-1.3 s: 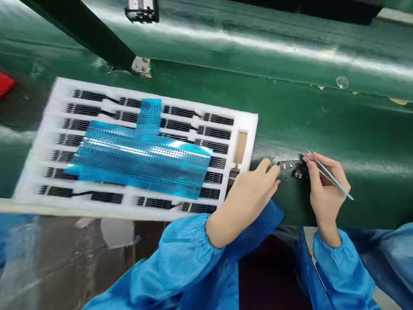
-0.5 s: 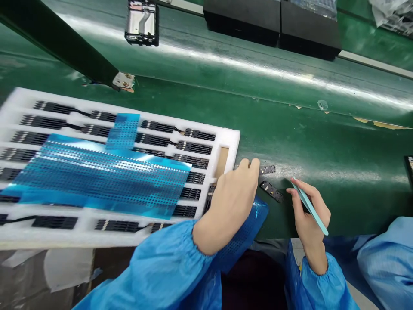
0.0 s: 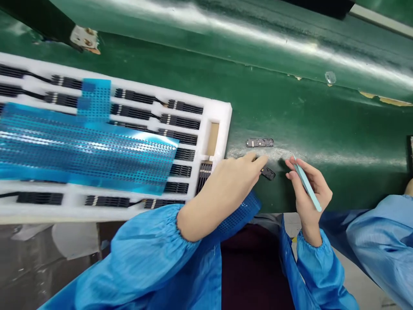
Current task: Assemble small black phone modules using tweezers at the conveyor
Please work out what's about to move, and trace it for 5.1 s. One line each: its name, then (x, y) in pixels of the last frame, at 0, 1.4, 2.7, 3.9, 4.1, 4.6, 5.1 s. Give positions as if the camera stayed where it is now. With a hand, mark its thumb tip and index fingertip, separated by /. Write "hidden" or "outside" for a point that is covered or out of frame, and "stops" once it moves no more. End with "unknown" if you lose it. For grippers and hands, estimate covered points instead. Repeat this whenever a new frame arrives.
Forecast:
light blue tweezers: (307, 185) (321, 181) (314, 208) (309, 210) stops
blue film sheet of small stickers: (240, 215) (260, 200) (260, 208) (256, 204) stops
left hand: (253, 172)/(257, 171) (258, 197)/(259, 194) (265, 199)/(269, 192) (263, 196)/(268, 199) (262, 196)/(267, 200) (262, 196)/(268, 202) (263, 196)/(267, 203)
right hand: (291, 172)/(296, 161) (305, 168)/(303, 160) (283, 206)/(288, 197) (280, 210)/(282, 200) (279, 211)/(279, 201) stops

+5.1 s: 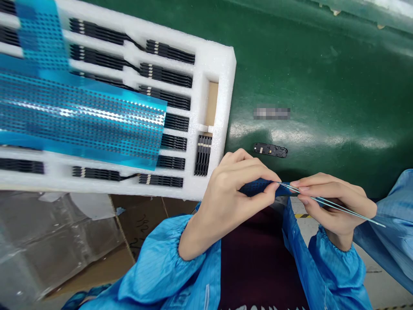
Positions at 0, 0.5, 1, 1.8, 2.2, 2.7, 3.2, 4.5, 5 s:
light blue tweezers: (334, 204) (327, 167) (324, 167) (322, 170) (319, 175) (329, 179) (310, 187) (323, 126) (344, 156)
blue film sheet of small stickers: (265, 188) (272, 186) (270, 189) (271, 190) (272, 190) (273, 186) (270, 189) (260, 203) (263, 189)
small black phone module: (270, 150) (270, 150) (270, 150) (270, 150) (270, 150) (270, 150) (270, 150) (277, 120) (273, 112)
left hand: (274, 180)/(280, 188) (273, 174)/(278, 180) (270, 171)/(277, 173) (271, 171)/(277, 171) (271, 171)/(277, 172) (271, 171)/(278, 173) (272, 178)/(276, 180) (264, 164)/(266, 166) (269, 181)/(274, 184)
right hand: (294, 199)/(299, 192) (297, 157)/(299, 156) (295, 158)/(297, 156) (294, 160)/(296, 158) (292, 164)/(294, 159) (299, 169)/(305, 163) (287, 173)/(293, 166) (292, 118)/(284, 124) (339, 140)/(302, 141)

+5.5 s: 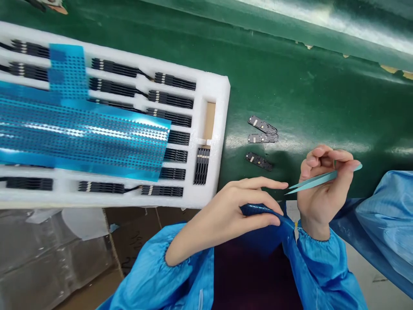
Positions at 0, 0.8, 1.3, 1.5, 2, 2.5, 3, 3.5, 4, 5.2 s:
light blue tweezers: (323, 179) (304, 188) (305, 148) (315, 162) (303, 183) (304, 191) (303, 192) (303, 192) (307, 182) (293, 196)
blue film sheet of small stickers: (266, 222) (261, 209) (258, 195) (254, 192) (256, 195) (253, 198) (253, 198) (253, 198) (257, 199) (255, 202)
left hand: (278, 217)/(284, 220) (270, 202)/(274, 206) (264, 187)/(268, 188) (261, 183)/(265, 181) (263, 182)/(267, 185) (263, 183)/(265, 188) (263, 185)/(265, 189) (263, 184)/(266, 188) (261, 183)/(264, 181) (261, 181)/(264, 179)
right hand: (349, 163)/(320, 162) (277, 196)/(279, 191) (291, 149)/(279, 126) (297, 162)/(297, 128) (288, 191)/(285, 179) (281, 193)/(285, 182) (280, 196)/(283, 182) (280, 194)/(282, 183) (285, 176)/(287, 173) (279, 182)/(275, 178)

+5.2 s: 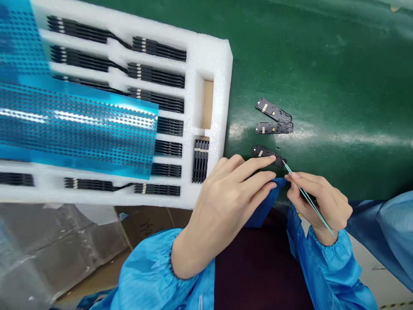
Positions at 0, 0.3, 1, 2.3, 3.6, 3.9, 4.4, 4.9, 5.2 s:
light blue tweezers: (310, 200) (306, 202) (305, 202) (310, 196) hidden (308, 168) (333, 136) (297, 125) (285, 144)
blue film sheet of small stickers: (265, 205) (265, 206) (264, 217) (267, 211) (268, 223) (243, 226) (248, 220) (246, 226) (248, 225)
small black phone module: (269, 156) (269, 156) (269, 156) (271, 157) (274, 155) (274, 154) (284, 144) (275, 128) (276, 121)
left hand: (272, 180)/(274, 178) (272, 181)/(277, 172) (275, 182)/(279, 165) (276, 182)/(277, 164) (275, 194)/(273, 187) (258, 165)/(262, 152) (250, 154)/(251, 161) (253, 155)/(254, 167) (252, 154)/(255, 167)

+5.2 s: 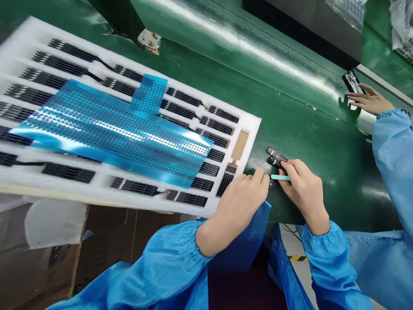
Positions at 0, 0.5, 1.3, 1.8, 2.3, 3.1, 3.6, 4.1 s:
light blue tweezers: (280, 177) (282, 172) (305, 187) (300, 211) (328, 206) (306, 202) (307, 204) (308, 206)
blue film sheet of small stickers: (248, 239) (249, 239) (263, 218) (269, 212) (264, 242) (265, 211) stops
left hand: (257, 181)/(258, 191) (257, 182)/(258, 192) (267, 186)/(269, 186) (276, 205)/(279, 204) (276, 215)/(278, 210) (273, 207)/(278, 205) (277, 207)/(279, 209) (276, 206)/(281, 210)
right hand: (283, 170)/(280, 167) (281, 163)/(281, 155) (283, 187)/(287, 169) (282, 207)/(279, 203) (338, 196)/(308, 203) (296, 206)/(296, 201) (296, 208)/(296, 203) (294, 210)/(295, 205)

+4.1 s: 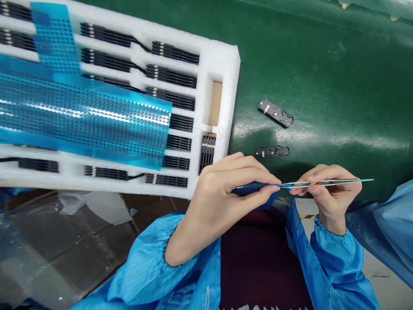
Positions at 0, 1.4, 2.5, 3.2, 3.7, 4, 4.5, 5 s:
light blue tweezers: (327, 183) (333, 192) (333, 191) (334, 192) (333, 192) (333, 190) (333, 168) (323, 171)
blue film sheet of small stickers: (259, 191) (258, 192) (258, 192) (259, 191) (259, 192) (260, 191) (267, 192) (270, 189)
left hand: (277, 183)/(282, 189) (277, 185)/(279, 190) (277, 186)/(278, 190) (276, 185)/(278, 190) (277, 185)/(277, 190) (277, 186)/(278, 188) (268, 163)/(274, 159) (266, 159)/(274, 158)
right hand: (302, 188)/(304, 181) (301, 195)/(308, 185) (298, 195)/(309, 185) (298, 196)/(310, 186) (298, 196)/(307, 187) (300, 195)/(309, 188) (305, 158)/(308, 157) (297, 162)/(299, 156)

